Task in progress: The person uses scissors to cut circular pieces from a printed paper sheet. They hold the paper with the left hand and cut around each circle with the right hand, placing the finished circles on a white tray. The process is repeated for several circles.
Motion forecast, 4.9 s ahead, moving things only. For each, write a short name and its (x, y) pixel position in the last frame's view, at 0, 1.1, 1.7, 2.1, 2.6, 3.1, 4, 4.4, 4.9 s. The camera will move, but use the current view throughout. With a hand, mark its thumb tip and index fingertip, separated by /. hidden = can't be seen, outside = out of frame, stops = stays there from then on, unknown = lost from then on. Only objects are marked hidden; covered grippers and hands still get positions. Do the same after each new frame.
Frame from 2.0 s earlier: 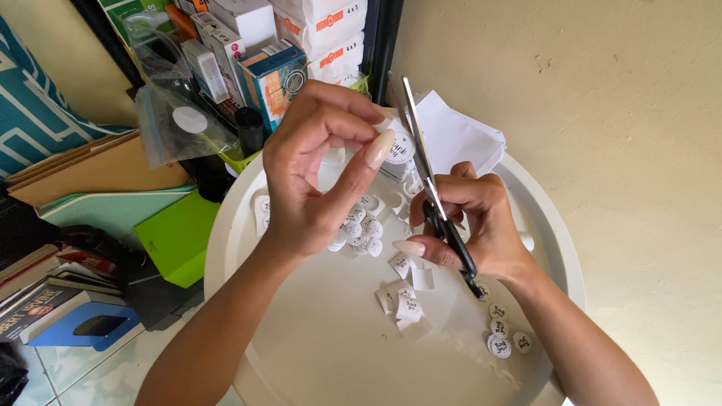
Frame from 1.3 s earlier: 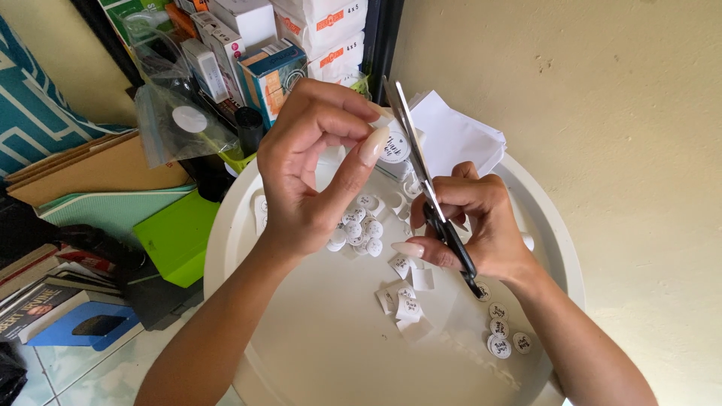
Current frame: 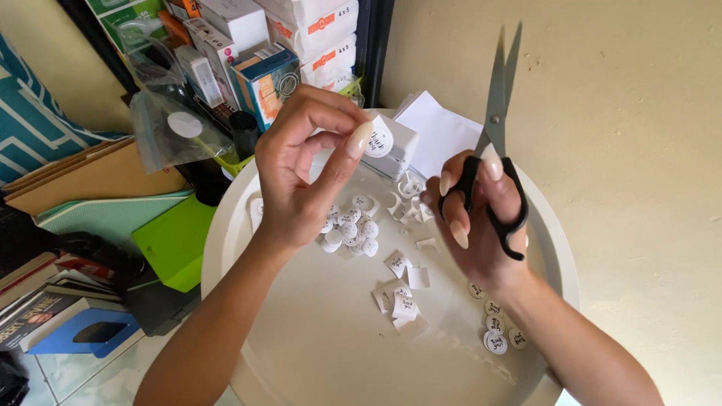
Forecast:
black-handled scissors: (494, 126) (537, 126) (566, 142) (431, 183) (423, 192) (424, 194) (420, 191) (418, 191) (413, 191)
partly rounded thank-you sticker: (378, 136) (428, 187) (428, 180) (409, 157) (407, 160) (406, 162) (398, 159) (393, 157) (386, 156)
left hand: (362, 136)/(361, 143) (418, 185)/(412, 184) (415, 176)/(414, 182) (387, 159)/(395, 164) (394, 165)/(392, 167) (393, 171)/(391, 170) (382, 165)/(381, 164) (377, 161)/(380, 159) (374, 154)/(374, 155)
right hand: (490, 162)/(445, 190) (440, 176)/(457, 154) (458, 171)/(476, 155) (391, 243)/(387, 211) (384, 253)/(386, 221) (381, 253)/(388, 220) (386, 251)/(394, 224) (384, 252)/(397, 228) (385, 254)/(397, 231)

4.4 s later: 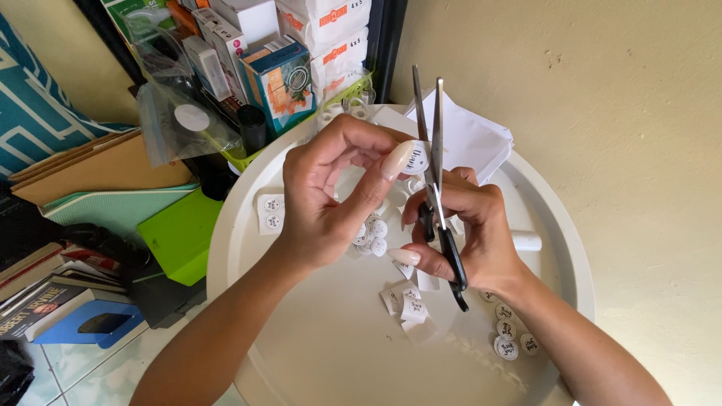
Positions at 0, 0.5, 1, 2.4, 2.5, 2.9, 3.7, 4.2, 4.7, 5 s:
black-handled scissors: (434, 192) (429, 192) (423, 193) (415, 191) (415, 191) (414, 193) (475, 152) (494, 161) (512, 156) (509, 162)
partly rounded thank-you sticker: (413, 157) (406, 155) (395, 155) (379, 153) (378, 153) (375, 154) (368, 213) (361, 219) hidden hidden
left hand: (396, 161)/(398, 158) (393, 153)/(392, 154) (383, 150)/(382, 151) (367, 145)/(364, 152) (367, 144)/(363, 153) (365, 144)/(362, 151) (374, 210)/(377, 206) (381, 203)/(374, 199) (399, 275)/(403, 261) (390, 265)/(406, 252)
right hand: (398, 255)/(411, 230) (398, 257)/(411, 233) (391, 255)/(411, 236) (394, 257)/(417, 238) (393, 260)/(419, 240) (393, 259)/(420, 242) (485, 164)/(447, 195) (512, 161)/(462, 189) (524, 171)/(467, 201) (543, 167)/(468, 181)

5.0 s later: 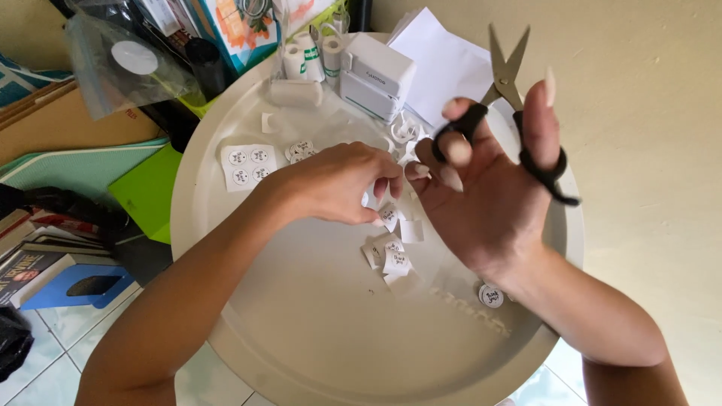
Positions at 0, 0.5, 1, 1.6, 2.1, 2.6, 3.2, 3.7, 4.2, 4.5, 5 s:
black-handled scissors: (503, 86) (519, 81) (538, 45) (570, 62) (442, 86) (401, 107) (410, 119) (414, 126) stops
white thank-you sticker paper: (388, 215) (388, 224) (418, 146) (382, 66) (366, 47) (365, 61) (369, 70) (368, 80) (367, 75) (364, 78) (355, 72)
left hand: (370, 215)/(387, 201) (377, 228)/(382, 210) (424, 161)/(430, 153) (385, 85)/(365, 42) (366, 72)/outside (375, 79)/(367, 35) (387, 101)/(357, 85) (391, 111)/(360, 91) (387, 113)/(364, 93) (387, 114)/(355, 96) (379, 104)/(353, 82)
right hand: (545, 90)/(454, 113) (586, 86)/(471, 105) (514, 106)/(456, 128) (450, 143)/(453, 119) (378, 153)/(382, 127) (356, 184)/(355, 145) (363, 190)/(370, 172) (363, 190)/(381, 177) (364, 190)/(382, 176) (367, 194)/(388, 176) (368, 196)/(384, 167)

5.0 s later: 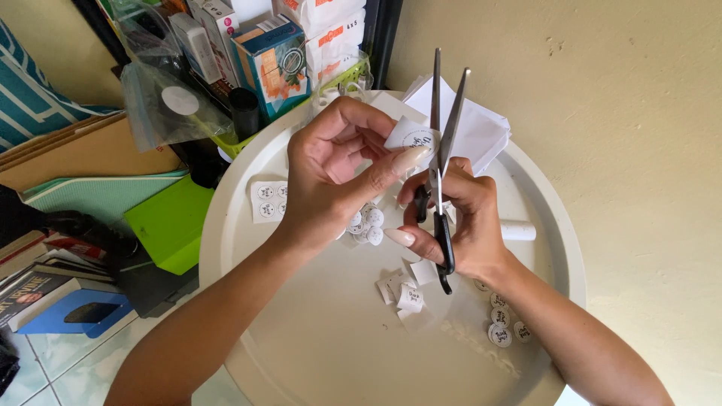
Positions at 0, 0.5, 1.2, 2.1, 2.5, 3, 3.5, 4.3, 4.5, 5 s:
black-handled scissors: (437, 173) (434, 173) (428, 171) (422, 171) (419, 170) (417, 169) (415, 171) (414, 177) (419, 178) (423, 180)
white thank-you sticker paper: (413, 142) (407, 136) (397, 130) (387, 124) (382, 122) (378, 121) (377, 119) (380, 121) (389, 133) (397, 140)
left hand: (415, 161)/(392, 142) (404, 151)/(390, 132) (394, 142)/(380, 118) (382, 131)/(376, 101) (376, 125)/(370, 97) (373, 123)/(367, 98) (361, 119)/(363, 90) (381, 136)/(371, 150) (392, 144)/(368, 166) (400, 148)/(372, 172)
right hand: (394, 235)/(406, 210) (394, 236)/(409, 213) (393, 232)/(412, 220) (390, 230)/(415, 217) (389, 228)/(414, 218) (387, 230)/(414, 219) (386, 232)/(414, 220) (379, 238)/(406, 225) (390, 243)/(407, 228) (396, 245)/(409, 228)

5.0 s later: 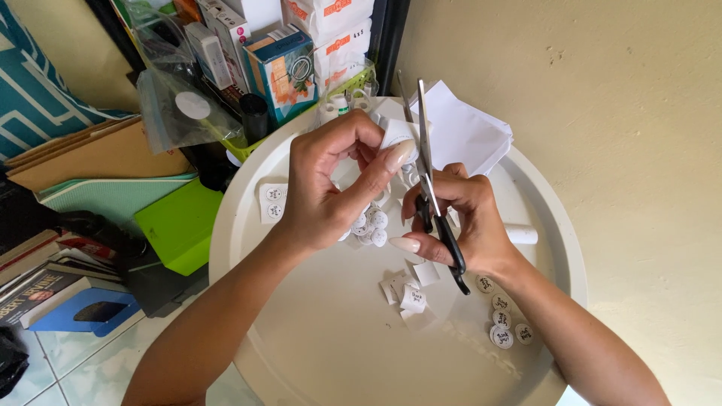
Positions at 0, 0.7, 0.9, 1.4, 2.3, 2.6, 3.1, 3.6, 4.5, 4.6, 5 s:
white thank-you sticker paper: (399, 142) (397, 139) (394, 137) (391, 135) (380, 137) (376, 137) (386, 135) (399, 149) (396, 145) stops
left hand: (402, 149)/(376, 172) (399, 145)/(375, 167) (394, 145)/(376, 163) (385, 139)/(370, 160) (369, 134)/(359, 151) (366, 130)/(354, 147) (392, 144)/(369, 158) (405, 157)/(376, 172) (395, 149)/(376, 162) (396, 147)/(376, 162) (389, 142)/(372, 158)
right hand: (398, 243)/(412, 227) (400, 240)/(413, 223) (398, 241)/(415, 226) (397, 242)/(415, 224) (390, 246)/(416, 229) (391, 245)/(419, 232) (393, 245)/(392, 217) (399, 241)/(397, 214) (401, 244)/(409, 221) stops

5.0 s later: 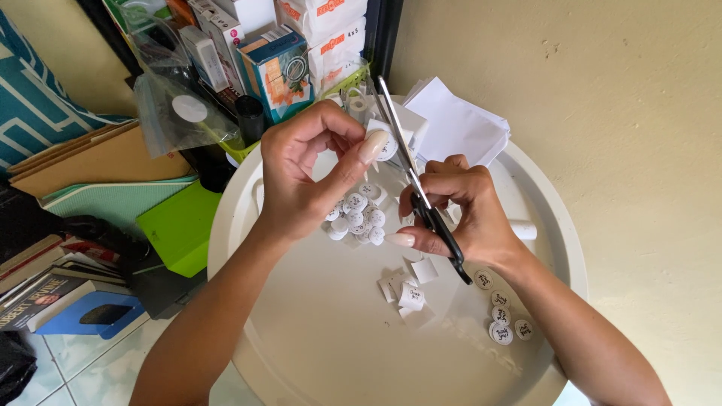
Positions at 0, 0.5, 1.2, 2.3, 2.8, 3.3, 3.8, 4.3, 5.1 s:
left hand: (378, 141)/(363, 157) (366, 137)/(353, 146) (393, 157)/(373, 180) (388, 151)/(374, 171) (380, 148)/(365, 164) (376, 143)/(360, 161) (370, 140)/(355, 158) (367, 139)/(353, 155) (386, 152)/(372, 173)

